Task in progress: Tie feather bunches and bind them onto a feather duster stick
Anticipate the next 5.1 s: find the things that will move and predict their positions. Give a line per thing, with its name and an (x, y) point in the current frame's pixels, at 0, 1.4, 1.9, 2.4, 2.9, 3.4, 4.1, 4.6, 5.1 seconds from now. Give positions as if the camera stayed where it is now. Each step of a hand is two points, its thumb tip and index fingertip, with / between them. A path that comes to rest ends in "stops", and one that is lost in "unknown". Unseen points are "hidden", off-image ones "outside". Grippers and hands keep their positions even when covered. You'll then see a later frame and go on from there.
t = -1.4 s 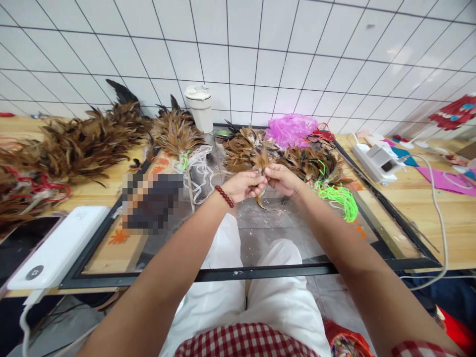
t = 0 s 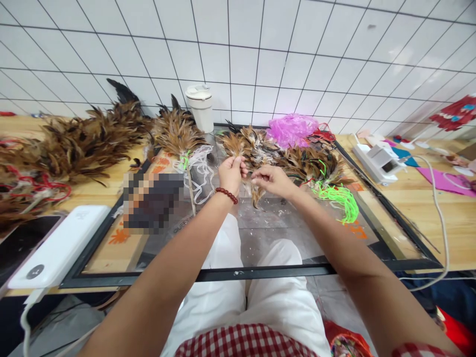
small bunch of brown feathers: (234, 148) (247, 153) (244, 152) (252, 156) (247, 151) (244, 151) (260, 159) (234, 149) (248, 154)
left hand: (240, 157)/(245, 160) (250, 164)/(254, 166) (246, 163)/(250, 165) (254, 167)/(258, 170) (254, 162)/(254, 166) (247, 163)/(250, 166) (258, 174)/(258, 180) (240, 160)/(244, 162) (249, 166)/(253, 169)
right hand: (253, 185)/(252, 182) (263, 173)/(259, 166) (266, 171)/(263, 173) (261, 166)/(263, 164) (265, 166)/(261, 164) (262, 173)/(260, 174) (262, 171)/(263, 173) (275, 166)/(270, 161) (265, 168)/(263, 168)

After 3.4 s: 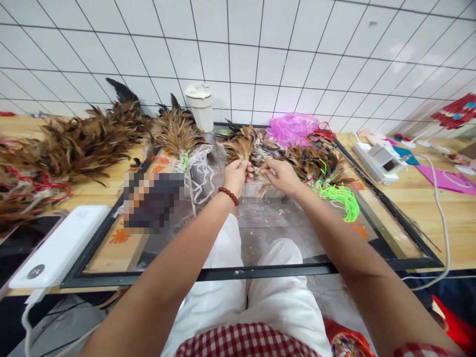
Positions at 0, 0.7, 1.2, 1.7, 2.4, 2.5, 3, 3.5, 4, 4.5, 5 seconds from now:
small bunch of brown feathers: (244, 151) (261, 158) (235, 148) (249, 154) (260, 159) (254, 155) (246, 153) (255, 156) (236, 149) (235, 149) (255, 155)
left hand: (248, 162)/(251, 165) (259, 174)/(259, 180) (240, 160)/(244, 162) (249, 166)/(254, 168) (260, 173)/(260, 177) (254, 169)/(257, 173) (250, 164)/(253, 167) (261, 166)/(261, 170) (241, 158)/(244, 160) (243, 157)/(245, 161) (259, 165)/(259, 171)
right hand: (262, 173)/(261, 174) (263, 171)/(264, 172) (276, 165)/(270, 160) (266, 168)/(264, 168) (265, 169)/(265, 169) (270, 166)/(267, 166) (264, 179)/(266, 180) (259, 162)/(262, 166) (263, 173)/(260, 174) (267, 157)/(271, 163) (259, 169)/(261, 172)

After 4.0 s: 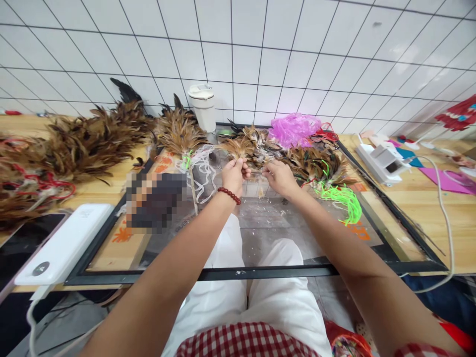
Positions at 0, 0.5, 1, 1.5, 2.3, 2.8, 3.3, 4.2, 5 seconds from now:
small bunch of brown feathers: (238, 150) (237, 149) (256, 156) (253, 153) (251, 156) (257, 155) (250, 153) (256, 158) (243, 150)
left hand: (243, 158)/(246, 160) (244, 158)/(247, 161) (261, 166)/(261, 172) (258, 163)/(257, 170) (255, 167)/(258, 172) (259, 168)/(261, 172) (256, 164)/(258, 168) (264, 169)/(265, 173) (250, 159)/(252, 164)
right hand: (264, 173)/(262, 175) (269, 158)/(273, 163) (261, 170)/(263, 173) (258, 169)/(259, 168) (281, 148)/(284, 157) (260, 164)/(264, 171) (271, 160)/(275, 160) (263, 164)/(265, 162) (274, 159)/(275, 162)

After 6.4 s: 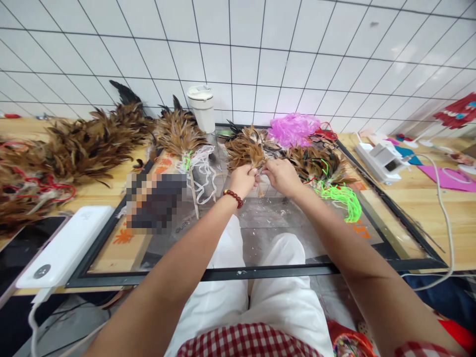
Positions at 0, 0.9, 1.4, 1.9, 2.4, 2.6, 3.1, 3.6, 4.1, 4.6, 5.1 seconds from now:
small bunch of brown feathers: (256, 158) (230, 146) (244, 152) (257, 157) (259, 171) (259, 169) (264, 176) (255, 186) stops
left hand: (257, 171)/(258, 175) (236, 156)/(240, 160) (249, 164)/(252, 167) (260, 170)/(262, 174) (263, 175)/(261, 181) (263, 161)/(261, 170) (263, 160)/(264, 166) (273, 168)/(270, 173) (268, 169)/(265, 175) stops
right hand: (263, 171)/(263, 172) (264, 174)/(264, 175) (263, 169)/(265, 168) (264, 164)/(264, 164) (264, 175)/(254, 171) (266, 167)/(263, 171) (258, 172)/(264, 182) (268, 163)/(259, 164) (265, 165)/(263, 164) (343, 202)/(341, 201) (406, 174)/(412, 176)

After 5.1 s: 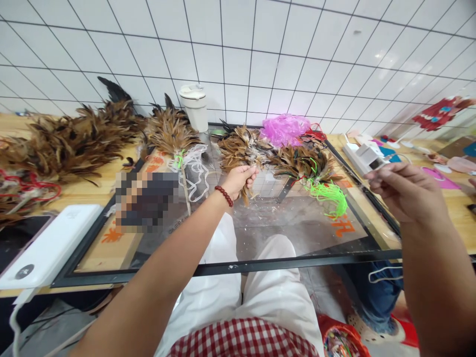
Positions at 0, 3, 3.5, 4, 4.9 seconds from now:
short neon green string: hidden hidden (331, 159) (269, 175) (256, 171)
left hand: (260, 167)/(258, 173) (262, 162)/(260, 169) (262, 164)/(260, 171) (267, 174)/(266, 180) (254, 166)/(254, 173)
right hand: (383, 171)/(389, 172) (354, 208)/(357, 204) (343, 163)/(342, 163) (275, 177)/(272, 178) (254, 176)/(257, 174)

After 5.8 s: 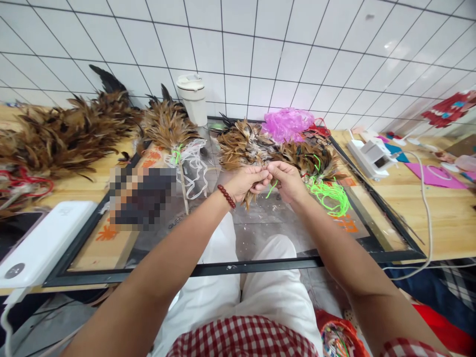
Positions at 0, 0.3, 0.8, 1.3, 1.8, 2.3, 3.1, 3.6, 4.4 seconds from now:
small bunch of brown feathers: (252, 188) (252, 186) (250, 181) (247, 182) (257, 188) (257, 190) (253, 181) stops
short neon green string: (271, 187) (269, 183) (267, 175) (263, 173) (272, 180) (278, 181) (265, 174) (263, 164) (258, 164)
left hand: (275, 172)/(269, 180) (271, 168)/(266, 177) (264, 162)/(260, 171) (256, 165)/(256, 174) (272, 186)/(269, 195) (286, 182)/(278, 192) (264, 180)/(262, 185) (264, 160)/(262, 168) (262, 158)/(259, 165)
right hand: (268, 166)/(266, 170) (271, 164)/(265, 157) (274, 164)/(270, 159) (269, 174)/(269, 176) (270, 171)/(273, 175) (268, 172)/(271, 177) (266, 171)/(268, 177) (269, 166)/(265, 163) (262, 172)/(263, 169)

